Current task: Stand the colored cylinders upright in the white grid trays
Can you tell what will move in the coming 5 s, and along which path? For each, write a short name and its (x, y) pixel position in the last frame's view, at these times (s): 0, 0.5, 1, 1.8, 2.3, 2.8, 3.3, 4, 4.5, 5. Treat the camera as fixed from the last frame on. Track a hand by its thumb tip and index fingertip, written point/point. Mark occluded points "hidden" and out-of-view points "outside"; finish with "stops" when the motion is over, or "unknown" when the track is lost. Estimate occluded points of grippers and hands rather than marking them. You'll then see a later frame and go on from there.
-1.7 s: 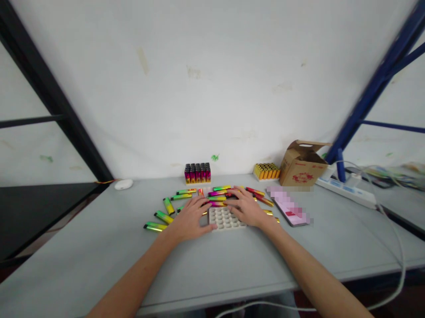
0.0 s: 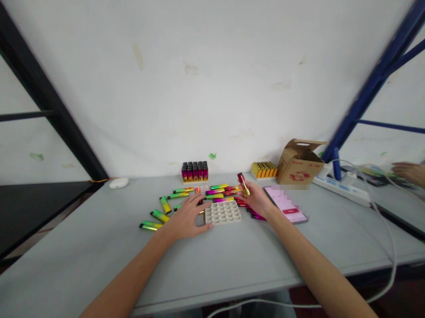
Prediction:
red and gold lighter: (244, 185) (251, 192) (251, 190) (251, 186) (249, 185) (250, 187) (252, 185) (250, 186) (251, 192) (247, 195)
red and gold lighter: (199, 213) (199, 213) (199, 213) (196, 212) (195, 206) (195, 204) (196, 202) (199, 202) (201, 210) (201, 209)
left hand: (210, 225)/(211, 205) (210, 225)/(211, 204) (207, 225)/(207, 202) (198, 215)/(202, 214) (198, 205)/(201, 206) (198, 202)/(201, 197) (203, 201)/(202, 197) (204, 202)/(203, 197) (207, 210)/(205, 207) (207, 210)/(204, 209)
right hand: (242, 183)/(241, 183) (243, 183)/(239, 184) (244, 182)/(238, 178) (247, 181)/(245, 177) (249, 179)/(244, 178) (246, 182)/(247, 183) (253, 180)/(249, 175) (252, 176)/(244, 180) (250, 180)/(254, 193) (244, 185)/(247, 195)

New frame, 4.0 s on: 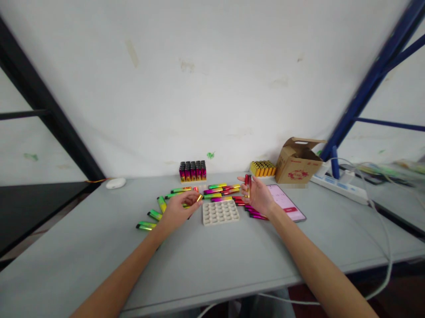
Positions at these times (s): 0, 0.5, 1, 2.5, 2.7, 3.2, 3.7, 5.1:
red and gold lighter: (248, 185) (249, 191) (244, 194) (250, 186) (245, 188) (242, 190) (243, 185) (243, 191)
left hand: (202, 201)/(201, 197) (204, 210)/(203, 207) (205, 210)/(201, 208) (204, 209)/(201, 208) (204, 209)/(202, 209) (204, 210)/(203, 207) (202, 208)/(201, 207) (199, 206)/(203, 204)
right hand: (250, 175)/(242, 179) (248, 179)/(252, 192) (242, 184)/(245, 194) (252, 175)/(246, 185) (247, 178)/(236, 183) (238, 191)/(234, 186) (243, 182)/(238, 181) (244, 181)/(242, 194)

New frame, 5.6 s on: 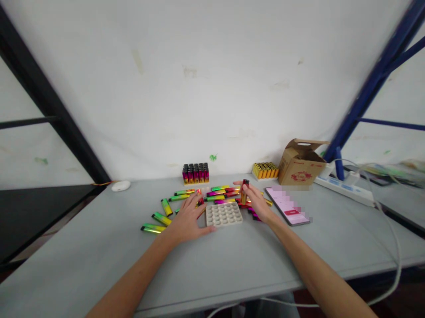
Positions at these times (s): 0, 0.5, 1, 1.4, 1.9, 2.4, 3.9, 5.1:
red and gold lighter: (244, 192) (222, 200) (211, 203) stops
red and gold lighter: (232, 193) (232, 193) (232, 193) (232, 193) (234, 194) (234, 194) (242, 188) (236, 195)
right hand: (243, 185)/(235, 185) (219, 201)/(215, 199) (209, 207)/(207, 200) (229, 194)/(225, 192) (233, 195)/(230, 192) (231, 196)/(230, 196) (238, 182)/(237, 186) (233, 186)/(234, 194)

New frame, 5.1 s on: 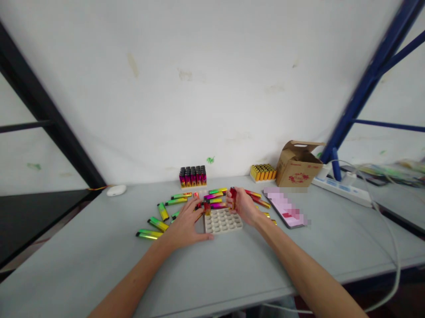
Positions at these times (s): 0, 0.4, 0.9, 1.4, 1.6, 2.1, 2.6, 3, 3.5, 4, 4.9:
red and gold lighter: (233, 198) (235, 196) (225, 198) (215, 205) stops
red and gold lighter: hidden hidden hidden hidden hidden (195, 218) (187, 193) (206, 208) (239, 193) (241, 191) (238, 199)
left hand: (212, 239)/(207, 212) (212, 239)/(207, 212) (213, 239)/(207, 212) (213, 239)/(208, 212) (213, 239)/(208, 212) (195, 224)/(189, 222) (186, 197)/(190, 200) (208, 212)/(207, 206) (198, 205)/(199, 200) (209, 224)/(203, 206) (210, 228)/(205, 212)
right hand: (231, 189)/(232, 197) (235, 185)/(232, 194) (220, 197)/(219, 200) (213, 208)/(209, 198) (211, 211)/(207, 202) (247, 189)/(243, 190) (244, 186)/(239, 180) (213, 216)/(208, 206) (234, 190)/(234, 191) (234, 188)/(233, 184) (235, 189)/(237, 198)

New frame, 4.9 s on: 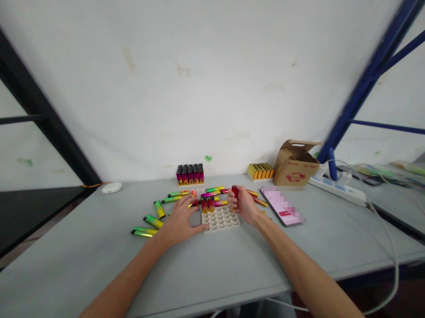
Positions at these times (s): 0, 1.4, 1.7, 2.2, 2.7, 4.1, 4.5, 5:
red and gold lighter: (235, 197) (221, 205) (217, 204) stops
red and gold lighter: (194, 197) (194, 197) (194, 197) (189, 199) (201, 202) (237, 195) stops
left hand: (206, 226)/(201, 210) (198, 219)/(198, 202) (195, 211)/(199, 201) (192, 201)/(195, 198) (188, 203)/(195, 194) (206, 229)/(202, 209) stops
right hand: (232, 188)/(234, 196) (218, 204)/(213, 198) (217, 208)/(214, 204) (229, 190)/(225, 186) (208, 208)/(208, 198) (236, 185)/(237, 197) stops

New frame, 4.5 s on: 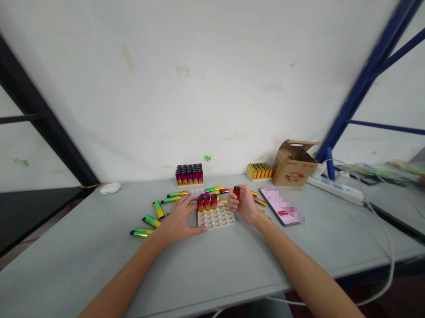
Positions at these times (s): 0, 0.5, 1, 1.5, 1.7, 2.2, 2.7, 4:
red and gold lighter: (236, 196) (238, 195) (235, 196) (228, 195) (222, 199) stops
red and gold lighter: (248, 192) (248, 192) (248, 192) (248, 192) (248, 192) (248, 192) (248, 192) (238, 186)
right hand: (236, 186)/(238, 197) (236, 187)/(238, 195) (233, 187)/(235, 197) (225, 191)/(223, 194) (219, 199)/(218, 200) (221, 201)/(218, 200) (226, 198)/(223, 189) (236, 181)/(233, 185)

